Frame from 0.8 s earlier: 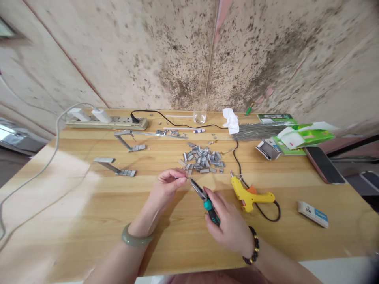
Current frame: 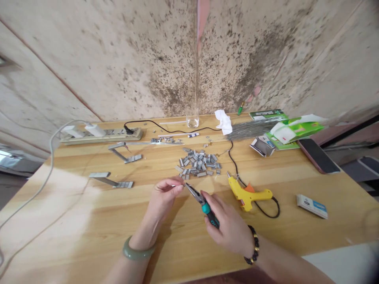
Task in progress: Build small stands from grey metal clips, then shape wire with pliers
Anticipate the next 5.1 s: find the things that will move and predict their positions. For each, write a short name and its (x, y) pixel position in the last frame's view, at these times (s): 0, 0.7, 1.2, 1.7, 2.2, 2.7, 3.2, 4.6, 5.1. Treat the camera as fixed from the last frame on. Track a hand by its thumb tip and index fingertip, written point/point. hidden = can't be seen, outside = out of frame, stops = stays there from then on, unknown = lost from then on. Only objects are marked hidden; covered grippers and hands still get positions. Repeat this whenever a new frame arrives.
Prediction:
teal-handled needle-nose pliers: (205, 207) (204, 207) (209, 192) (217, 219) (222, 246) (214, 258) (213, 244) (226, 232) (230, 233)
short thin metal wire: (182, 185) (180, 185) (178, 179) (177, 178) (181, 204) (173, 218) (179, 209) (195, 208) (196, 210)
left hand: (182, 188)/(177, 186) (182, 188)/(177, 185) (177, 182)/(173, 180) (178, 179)/(178, 169) (182, 205)/(182, 192) (174, 220)/(175, 204) (180, 210)/(181, 198) (182, 221)/(200, 210) (184, 216)/(198, 209)
right hand: (208, 219)/(200, 193) (208, 218)/(199, 191) (210, 209)/(203, 190) (226, 239)/(210, 221) (232, 272)/(212, 243) (226, 281)/(205, 256) (223, 264)/(204, 243) (238, 245)/(221, 240) (243, 243)/(222, 237)

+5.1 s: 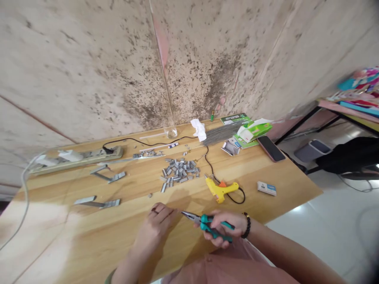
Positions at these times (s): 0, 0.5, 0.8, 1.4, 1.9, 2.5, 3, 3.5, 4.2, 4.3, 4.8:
teal-handled needle-nose pliers: (205, 222) (203, 220) (203, 224) (204, 224) (205, 226) (207, 227) (208, 224) (208, 228) (210, 228) stops
short thin metal wire: (179, 211) (181, 210) (182, 213) (183, 214) (183, 214) (184, 214) (184, 212) (185, 214) (187, 217) stops
left hand: (170, 219)/(181, 211) (180, 216)/(182, 213) (184, 217)/(184, 214) (184, 215)/(185, 220) (182, 215)/(184, 221) (184, 217)/(185, 222) (182, 216)/(184, 219) (185, 222)/(186, 216) (188, 224)/(189, 224) stops
right hand: (214, 227)/(201, 228) (210, 237)/(198, 223) (211, 240)/(197, 215) (212, 240)/(196, 218) (213, 242)/(197, 221) (214, 241)/(197, 224) (215, 242)/(198, 219) (215, 241)/(200, 219) (217, 240)/(201, 220) stops

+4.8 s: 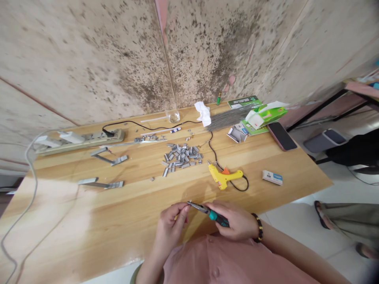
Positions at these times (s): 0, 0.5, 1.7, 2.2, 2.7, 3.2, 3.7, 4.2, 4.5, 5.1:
teal-handled needle-nose pliers: (211, 215) (210, 207) (207, 209) (207, 211) (207, 211) (208, 210) (208, 212) (208, 211) stops
short thin metal wire: (189, 203) (188, 197) (187, 199) (187, 199) (188, 199) (188, 200) (189, 200) (187, 199) (187, 199) (186, 195)
left hand: (189, 208)/(192, 211) (185, 206)/(186, 204) (186, 204)/(189, 205) (186, 205)/(189, 202) (186, 205)/(189, 204) (187, 205)/(190, 206) (188, 206)/(190, 205) (187, 207)/(189, 203) (187, 207)/(189, 200) (183, 205)/(187, 194)
right hand: (217, 225)/(202, 207) (216, 219)/(203, 199) (214, 223)/(200, 201) (214, 224)/(199, 203) (214, 224)/(199, 203) (215, 224)/(200, 202) (215, 224)/(200, 205) (214, 224)/(200, 202) stops

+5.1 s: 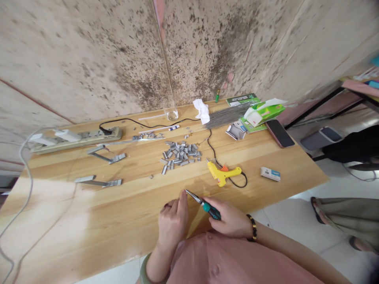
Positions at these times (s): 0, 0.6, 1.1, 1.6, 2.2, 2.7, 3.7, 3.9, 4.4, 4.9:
left hand: (182, 202)/(186, 191) (183, 201)/(186, 193) (183, 201)/(185, 196) (184, 201)/(186, 196) (184, 202)/(188, 197) (186, 200)/(189, 195) (185, 200)/(190, 204) (186, 201)/(190, 206) (186, 200)/(188, 200) (185, 200)/(188, 199)

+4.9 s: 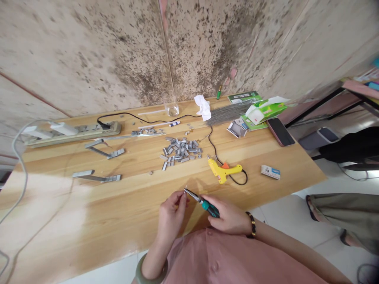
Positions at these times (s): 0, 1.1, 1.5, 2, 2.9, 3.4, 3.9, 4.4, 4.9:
teal-handled needle-nose pliers: (204, 204) (206, 204) (208, 205) (206, 203) (207, 203) (209, 206) (201, 210) (199, 215) (199, 220)
short thin metal wire: (185, 190) (187, 190) (186, 193) (184, 193) (181, 201) (174, 202) (177, 196) (180, 198) (181, 199)
left hand: (186, 196)/(188, 195) (185, 197)/(187, 192) (185, 198)/(187, 196) (181, 194)/(184, 197) (178, 205)/(182, 207) (171, 207)/(177, 208) (174, 206)/(177, 197) (176, 209)/(180, 202) (178, 209)/(181, 202)
right hand: (211, 218)/(198, 197) (213, 218)/(199, 196) (214, 220)/(200, 197) (214, 215)/(200, 194) (217, 209)/(200, 192) (217, 215)/(200, 197) (210, 221)/(194, 200) (207, 229)/(193, 203) (203, 236)/(194, 208)

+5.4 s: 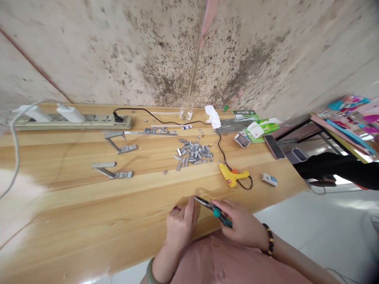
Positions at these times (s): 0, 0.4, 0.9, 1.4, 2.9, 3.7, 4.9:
left hand: (193, 207)/(195, 198) (190, 207)/(194, 200) (192, 204)/(194, 207) (187, 201)/(187, 197) (187, 201)/(190, 193) (187, 202)/(190, 207) (193, 206)/(196, 201)
right hand: (226, 225)/(210, 203) (224, 223)/(209, 202) (226, 224)/(208, 203) (225, 218)/(211, 198) (220, 220)/(205, 203) (223, 221)/(206, 203) (229, 223)/(211, 203)

